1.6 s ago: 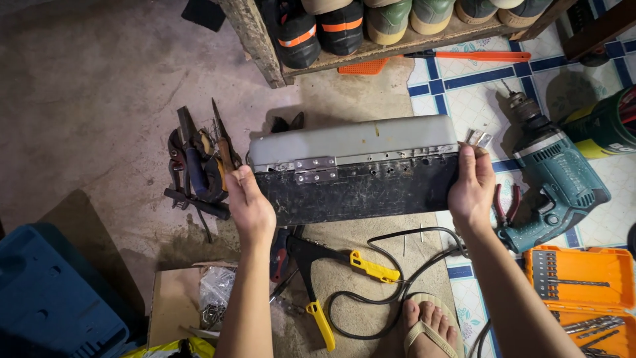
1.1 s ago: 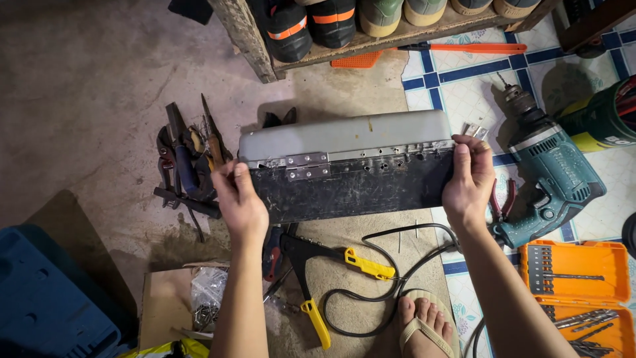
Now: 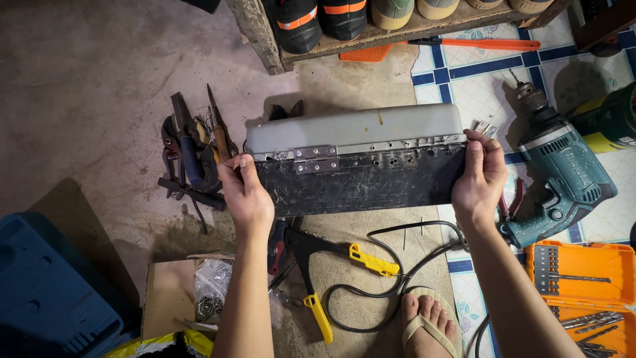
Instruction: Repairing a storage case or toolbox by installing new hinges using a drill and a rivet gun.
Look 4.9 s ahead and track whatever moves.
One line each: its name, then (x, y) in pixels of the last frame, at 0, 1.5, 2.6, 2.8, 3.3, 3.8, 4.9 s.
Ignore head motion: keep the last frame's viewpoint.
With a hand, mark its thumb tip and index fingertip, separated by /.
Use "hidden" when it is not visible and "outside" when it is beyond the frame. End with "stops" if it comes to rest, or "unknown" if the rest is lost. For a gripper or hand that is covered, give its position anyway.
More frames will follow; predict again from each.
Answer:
grey and black toolbox: (355, 161) (308, 201) stops
left hand: (244, 157)/(247, 162) (258, 206)/(237, 193) outside outside outside outside outside
right hand: (476, 142)/(467, 137) (481, 204)/(488, 204) outside outside outside outside outside

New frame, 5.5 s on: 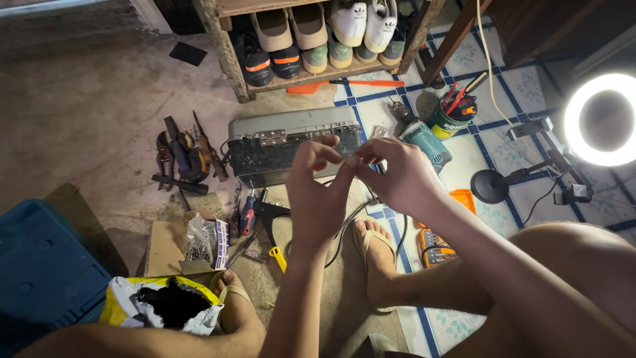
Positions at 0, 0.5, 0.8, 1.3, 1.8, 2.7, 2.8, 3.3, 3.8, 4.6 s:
shiny new steel hinge: (393, 188) (393, 188) (394, 177) (396, 160) (398, 142) (408, 91) (413, 83) (420, 71) (413, 76) (414, 78)
old tarnished hinge with rivets: (379, 132) (379, 132) (379, 132) (379, 132) (379, 132) (397, 117) (401, 108) (421, 112) (424, 115) (431, 94)
left hand: (356, 159)/(338, 158) (391, 116)/(373, 116) (415, 142)/(405, 138) (401, 147)/(396, 143) (408, 131)/(401, 122) (415, 78)/(409, 73) (422, 70)/(415, 65) (427, 53)/(418, 50) (416, 53)/(416, 51) (417, 57)/(418, 53)
right hand: (355, 166)/(357, 159) (448, 121)/(448, 113) (405, 161)/(407, 161) (410, 163)/(410, 162) (398, 160)/(400, 159) (417, 93)/(421, 95) (427, 84)/(424, 85) (453, 86)/(446, 86) (454, 97)/(441, 93) (451, 94)/(439, 89)

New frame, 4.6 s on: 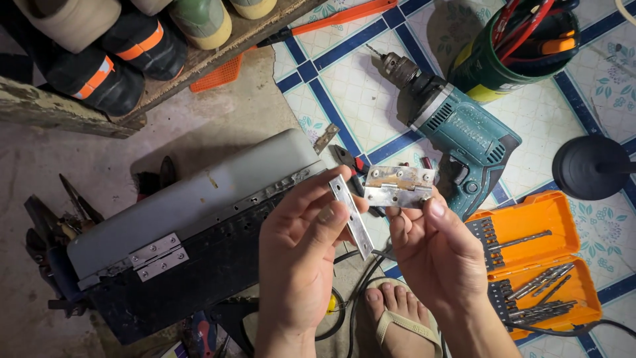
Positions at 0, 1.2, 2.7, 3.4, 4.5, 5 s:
shiny new steel hinge: (352, 216) (346, 224) (264, 190) (260, 204) (253, 202) (251, 200)
old tarnished hinge with rivets: (399, 186) (335, 117) (335, 117) (335, 117) hidden hidden
left hand: (339, 206)/(342, 171) (343, 205)/(328, 175) (249, 188)/(262, 157) (253, 248)/(235, 224) (265, 261)/(226, 213) (267, 259)/(227, 216)
right hand: (435, 203)/(411, 179) (376, 234)/(373, 225) (277, 192)/(273, 167) (279, 187)/(283, 173) (278, 199)/(265, 174) (274, 203)/(266, 173)

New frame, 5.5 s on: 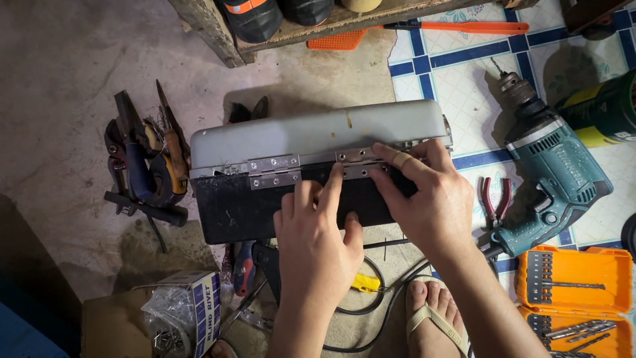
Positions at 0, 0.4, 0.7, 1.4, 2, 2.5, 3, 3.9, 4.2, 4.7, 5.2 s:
shiny new steel hinge: (360, 163) (362, 161) (354, 162) (356, 156) (356, 146) (361, 150) (362, 147) (363, 148) (362, 147) (360, 141) (361, 141)
left hand: (352, 220)/(336, 165) (353, 220)/(339, 171) (349, 221)/(336, 169) (350, 222)/(333, 161) (350, 214)/(332, 148) (356, 218)/(342, 156) (357, 214)/(342, 152) (355, 215)/(341, 152) (355, 215)/(340, 150) (358, 212)/(341, 147) (353, 214)/(342, 158)
right hand: (374, 175)/(380, 146) (377, 173)/(382, 144) (376, 159)/(382, 140) (382, 158)/(386, 138) (377, 156)/(383, 134) (388, 150)/(389, 133) (387, 150)/(389, 130) (387, 152)/(391, 139) (384, 151)/(386, 140) (377, 148)/(372, 128) (378, 150)/(371, 129)

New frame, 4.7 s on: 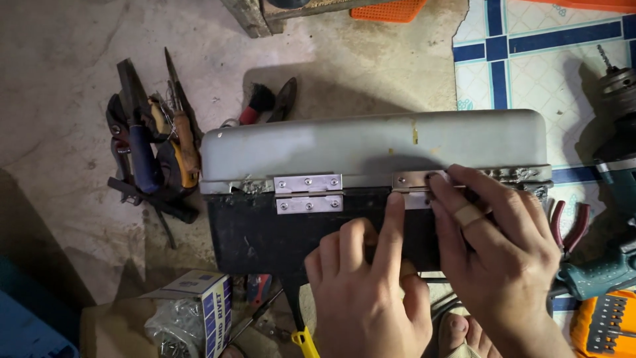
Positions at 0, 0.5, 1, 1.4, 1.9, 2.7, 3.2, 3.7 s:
shiny new steel hinge: (418, 189) (419, 189) (415, 181) (415, 183) (415, 186) (412, 183) (415, 185) (440, 224)
left hand: (408, 279)/(393, 196) (403, 281)/(393, 210) (405, 271)/(391, 201) (403, 275)/(391, 204) (403, 274)/(392, 204) (400, 270)/(386, 200) (408, 268)/(382, 189) (431, 303)/(414, 238)
right hand: (441, 199)/(439, 176) (441, 201)/(437, 176) (438, 192)/(434, 170) (438, 193)/(434, 171) (438, 196)/(434, 173) (435, 194)/(430, 170) (438, 197)/(434, 174) (460, 260)/(481, 213)

